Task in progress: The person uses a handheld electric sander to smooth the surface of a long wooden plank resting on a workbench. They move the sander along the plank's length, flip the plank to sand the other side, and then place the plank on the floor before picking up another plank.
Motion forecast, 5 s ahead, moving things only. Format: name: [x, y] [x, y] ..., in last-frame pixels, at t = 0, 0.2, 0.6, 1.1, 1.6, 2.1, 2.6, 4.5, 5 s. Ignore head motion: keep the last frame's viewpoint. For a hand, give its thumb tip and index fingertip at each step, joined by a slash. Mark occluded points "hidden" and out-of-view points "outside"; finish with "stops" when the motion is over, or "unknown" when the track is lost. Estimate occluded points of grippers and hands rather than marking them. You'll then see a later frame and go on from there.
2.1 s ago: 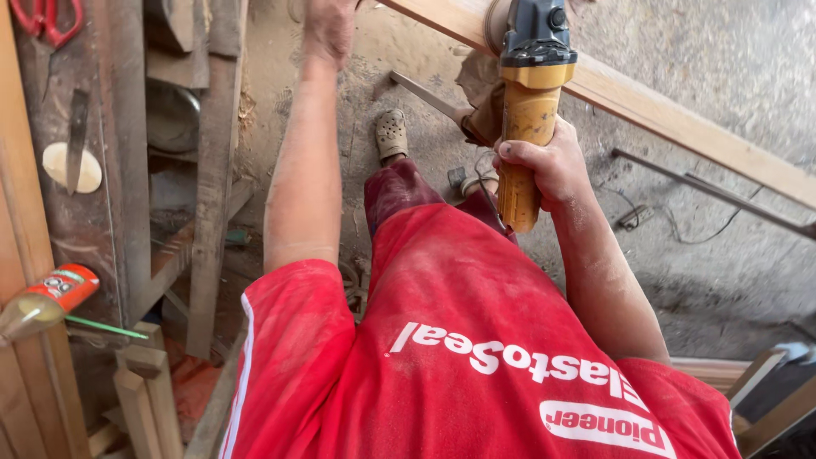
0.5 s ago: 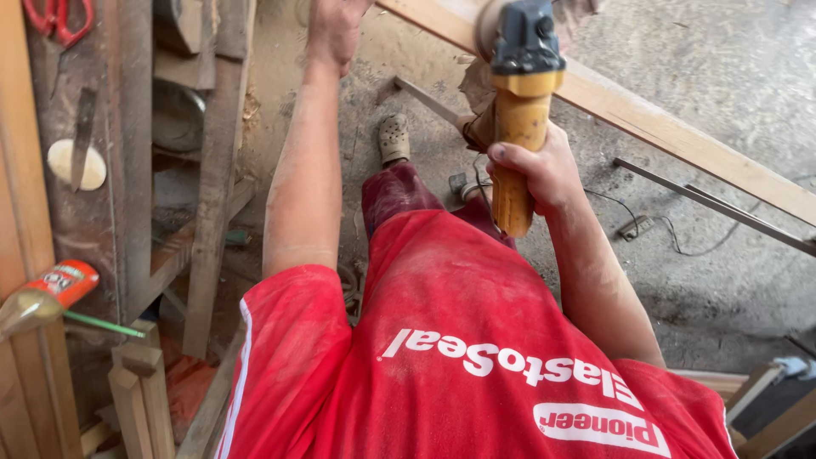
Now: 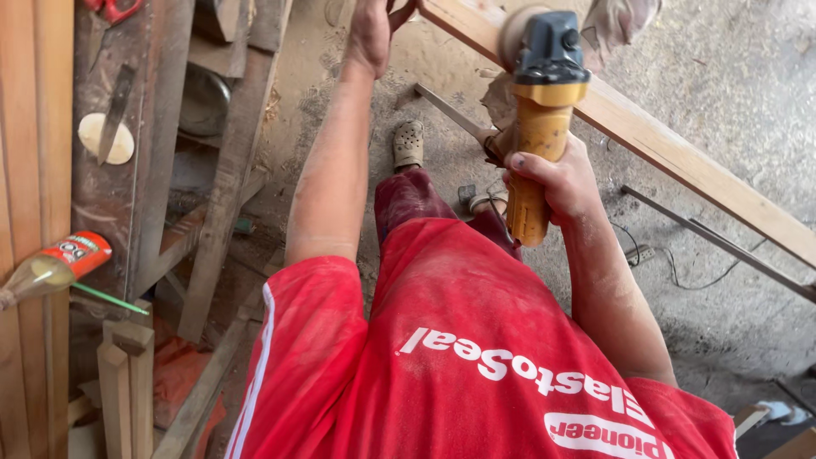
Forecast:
yellow and black electric sander: [543, 117] [488, 85] [497, 82] [490, 81] [561, 136] [682, 226] [711, 269] [583, 172] [544, 145]
long pale wooden plank: hidden hidden [648, 136] [652, 135] [689, 159] [634, 136] [628, 131] hidden hidden
right hand: [518, 159]/[520, 139] [469, 130]/[478, 108] [474, 131]/[479, 108] [466, 133]/[472, 108] [538, 174]/[542, 147] [653, 240]/[652, 228] [686, 275]/[679, 260] [559, 194]/[564, 175] [520, 173]/[527, 153]

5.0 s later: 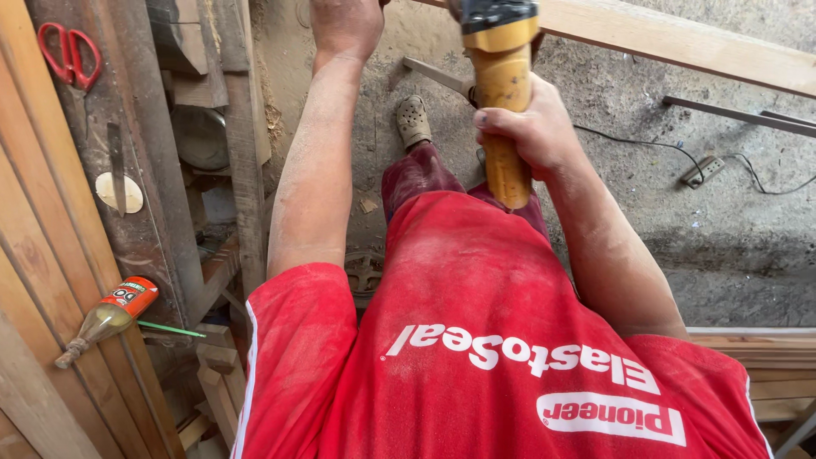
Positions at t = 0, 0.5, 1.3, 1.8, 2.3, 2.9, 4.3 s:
yellow and black electric sander: [502, 77] [598, 111] [796, 169] [797, 172] outside outside [796, 168]
long pale wooden plank: hidden hidden [538, 17] [687, 47] [684, 56] [712, 65] [605, 35]
right hand: [482, 115]/[489, 91] [574, 140]/[579, 120] [785, 175]/[770, 159] [769, 192]/[765, 173] outside outside [771, 187]/[762, 168]

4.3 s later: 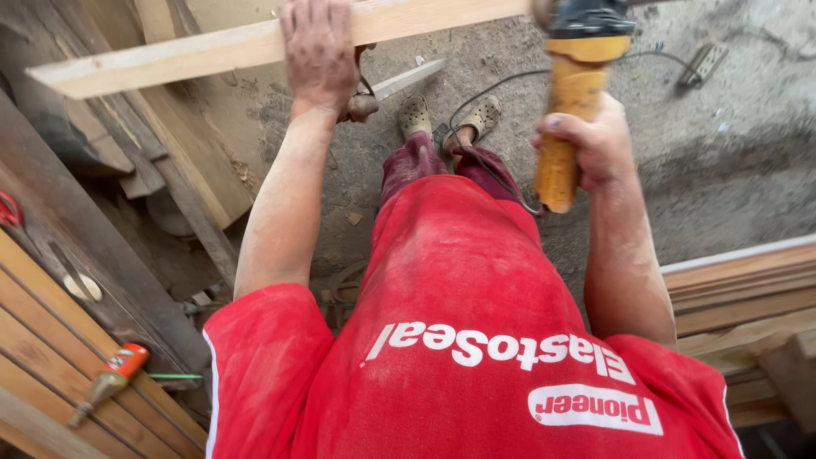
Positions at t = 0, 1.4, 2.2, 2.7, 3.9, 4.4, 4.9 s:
yellow and black electric sander: [576, 87] [814, 25] outside [674, 63] outside outside outside
long pale wooden plank: [376, 19] [475, 4] [471, 4] [441, 11] outside outside outside
left hand: [332, 22]/outside [324, 48]/[331, 18] [311, 56]/[319, 19] [311, 57]/[321, 25] outside outside outside
right hand: [552, 118]/[554, 97] [783, 57]/[770, 39] outside [662, 110]/[660, 75] outside outside outside

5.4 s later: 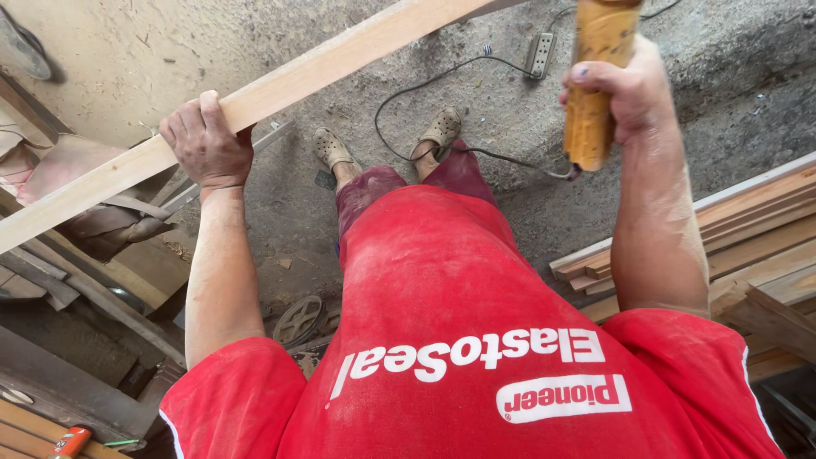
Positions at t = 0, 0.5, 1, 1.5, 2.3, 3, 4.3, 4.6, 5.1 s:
yellow and black electric sander: [602, 54] [560, 71] [387, 130] [641, 35] [666, 9] [592, 28] [657, 6] outside outside
long pale wooden plank: [300, 79] [277, 87] [260, 97] [315, 69] [372, 41] [387, 36] [384, 26] outside outside
left hand: [252, 118]/[211, 101] [250, 110]/[208, 96] [254, 112]/[210, 90] [244, 111]/[213, 94] [233, 128]/[206, 111] [224, 133]/[203, 115] [262, 133]/[217, 86] [491, 29]/outside outside
right hand: [579, 71]/[580, 43] [544, 94]/[545, 65] [387, 173]/[390, 137] [619, 53]/[613, 31] [654, 58]/[650, 25] [598, 75]/[593, 36] [642, 55]/[637, 27] outside outside

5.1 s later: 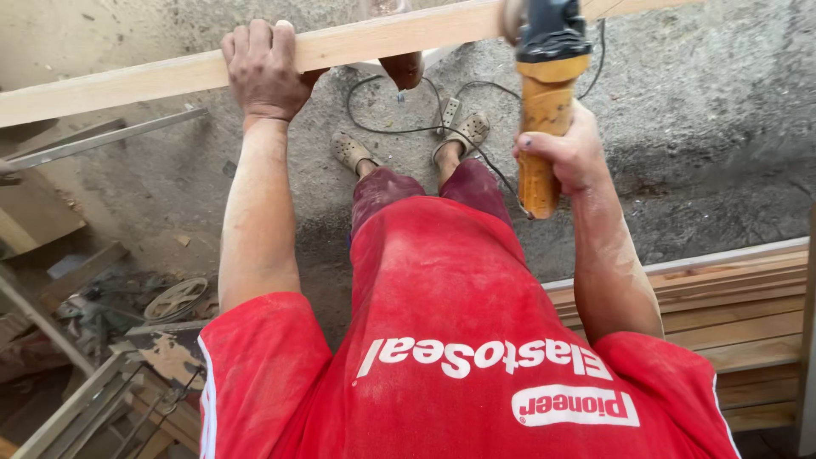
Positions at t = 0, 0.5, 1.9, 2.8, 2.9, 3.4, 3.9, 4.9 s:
yellow and black electric sander: [548, 96] [597, 76] [638, 85] [616, 88] [666, 92] outside outside [791, 43]
long pale wooden plank: [344, 45] [336, 41] [351, 38] [346, 34] [365, 38] [466, 13] [428, 0] outside
left hand: [323, 58]/[278, 38] [322, 56]/[277, 36] [316, 61]/[273, 33] [319, 59]/[275, 43] [317, 61]/[275, 44] [417, 64]/outside [506, 9]/outside [505, 2]/outside
right hand: [522, 136]/[528, 104] [562, 109]/[571, 84] [614, 108]/[617, 84] [590, 124]/[595, 99] [641, 117]/[642, 97] [815, 130]/[802, 103] outside [751, 83]/[743, 59]

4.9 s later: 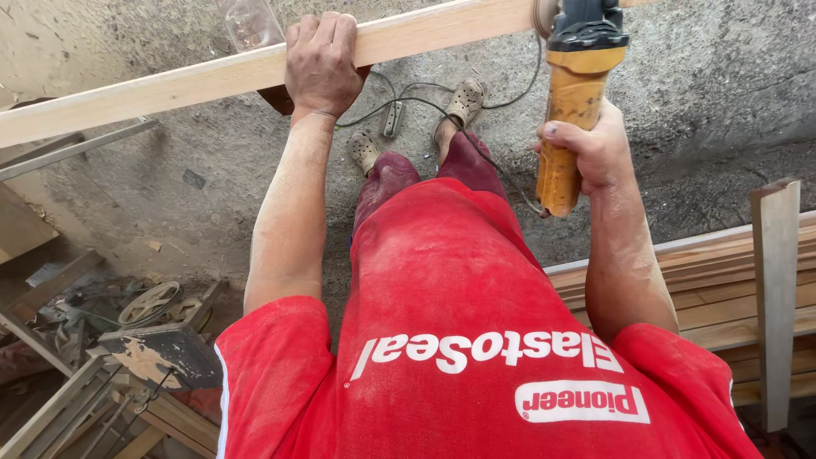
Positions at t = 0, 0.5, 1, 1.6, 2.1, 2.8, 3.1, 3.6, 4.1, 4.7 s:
yellow and black electric sander: [576, 92] [559, 87] [713, 67] [597, 44] outside outside outside outside [242, 89] [291, 113]
long pale wooden plank: [370, 42] [352, 46] [361, 31] [349, 29] [359, 24] [338, 38] [313, 63] [230, 80] [260, 78] [280, 59]
left hand: [348, 44]/[349, 29] [363, 42]/[347, 37] [376, 37]/[346, 26] [353, 34]/outside [440, 45]/outside [464, 57]/outside [338, 76]/[310, 53] [50, 122]/[77, 116] [78, 107]/[93, 104] outside
right hand: [543, 128]/[550, 102] [536, 129]/[543, 97] [689, 82]/[685, 58] [596, 84]/[586, 58] outside outside outside [385, 37]/[388, 4] [230, 139]/[246, 95] [265, 153]/[287, 111]

